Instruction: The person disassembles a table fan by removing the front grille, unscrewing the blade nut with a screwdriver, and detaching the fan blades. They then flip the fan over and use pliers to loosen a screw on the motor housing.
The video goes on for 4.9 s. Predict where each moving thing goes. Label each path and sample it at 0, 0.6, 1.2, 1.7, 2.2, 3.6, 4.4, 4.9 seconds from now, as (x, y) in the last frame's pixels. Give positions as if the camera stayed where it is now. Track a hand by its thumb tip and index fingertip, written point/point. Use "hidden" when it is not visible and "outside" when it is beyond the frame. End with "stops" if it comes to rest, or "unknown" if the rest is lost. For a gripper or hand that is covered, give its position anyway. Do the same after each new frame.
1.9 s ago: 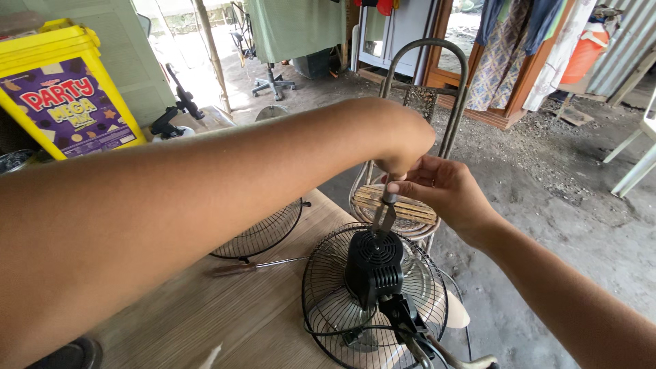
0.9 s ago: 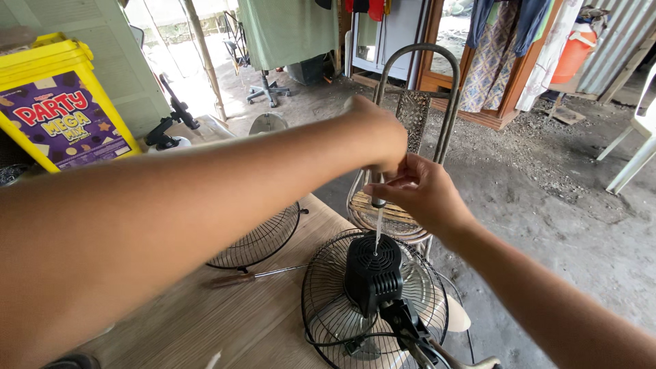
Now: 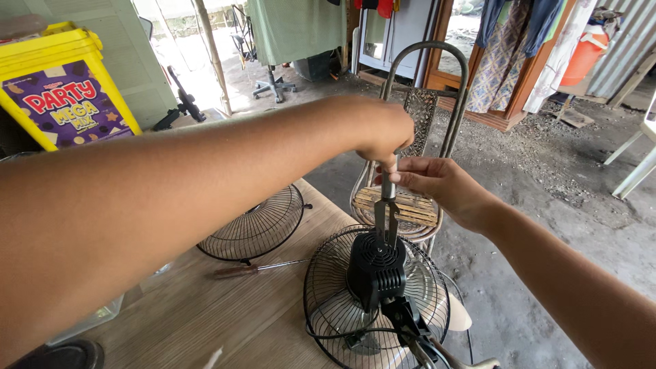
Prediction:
left hand: (391, 177)/(382, 156) (389, 177)/(372, 156) (395, 178)/(393, 154) (394, 178)/(378, 163) (393, 179)/(372, 161) (398, 190)/(410, 163) (385, 170)/(375, 160) (391, 173)/(371, 160)
right hand: (395, 178)/(384, 177) (382, 190)/(388, 184) (393, 181)/(380, 179) (389, 190)/(381, 185) (375, 190)/(384, 181) (393, 199)/(401, 192) (372, 199)/(388, 191) (379, 199)/(384, 184)

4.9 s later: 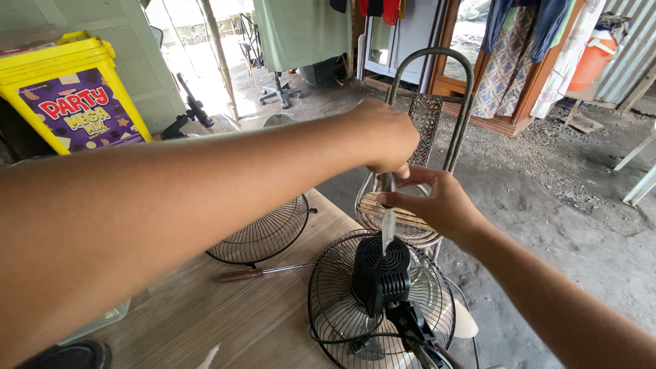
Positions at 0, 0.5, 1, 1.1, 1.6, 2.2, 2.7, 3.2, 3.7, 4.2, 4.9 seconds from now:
metal peeler with steel handle: (388, 200) (396, 201) (394, 199) (395, 200) (389, 194) (389, 199) (395, 203) (396, 195) (389, 196) (385, 195) (377, 220)
left hand: (394, 177)/(374, 164) (390, 192)/(389, 171) (409, 174)/(394, 172) (410, 185)/(397, 177) (392, 176)/(390, 167) (392, 183)/(383, 173) (411, 183)/(401, 167) (402, 179)/(380, 158) (415, 172)/(400, 162) (406, 150)/(411, 148) (418, 141)/(405, 135)
right hand: (382, 203)/(388, 188) (389, 206)/(400, 198) (385, 194)/(398, 188) (392, 196)/(395, 187) (384, 190)/(387, 181) (392, 198)/(389, 193) (388, 193)/(394, 179) (395, 191)/(399, 179) (390, 186)/(386, 177) (375, 173)/(381, 157) (384, 162)/(388, 151)

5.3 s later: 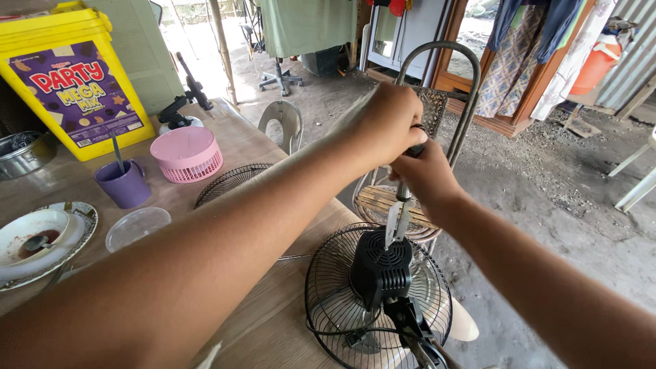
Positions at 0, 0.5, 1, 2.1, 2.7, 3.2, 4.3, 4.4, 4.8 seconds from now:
metal peeler with steel handle: (404, 191) (399, 191) (398, 198) (323, 222) (249, 323) (255, 316) stops
brown-handled screwdriver: (287, 258) (287, 258) hidden (257, 260) (202, 227) (364, 168) (403, 187) (404, 187) (409, 192)
left hand: (423, 135)/(409, 130) (441, 131)/(430, 120) (435, 138)/(416, 130) (253, 265)/(256, 254) (227, 229)/(223, 223) (401, 134)/(380, 132) (420, 152)/(403, 149) (423, 152)/(404, 149) (427, 154)/(404, 156)
right hand: (389, 156)/(392, 155) (386, 145)/(402, 158) (388, 154)/(393, 171) (330, 184)/(315, 196) (284, 286)/(280, 303) (410, 227)/(410, 220) (404, 249)/(394, 239) stops

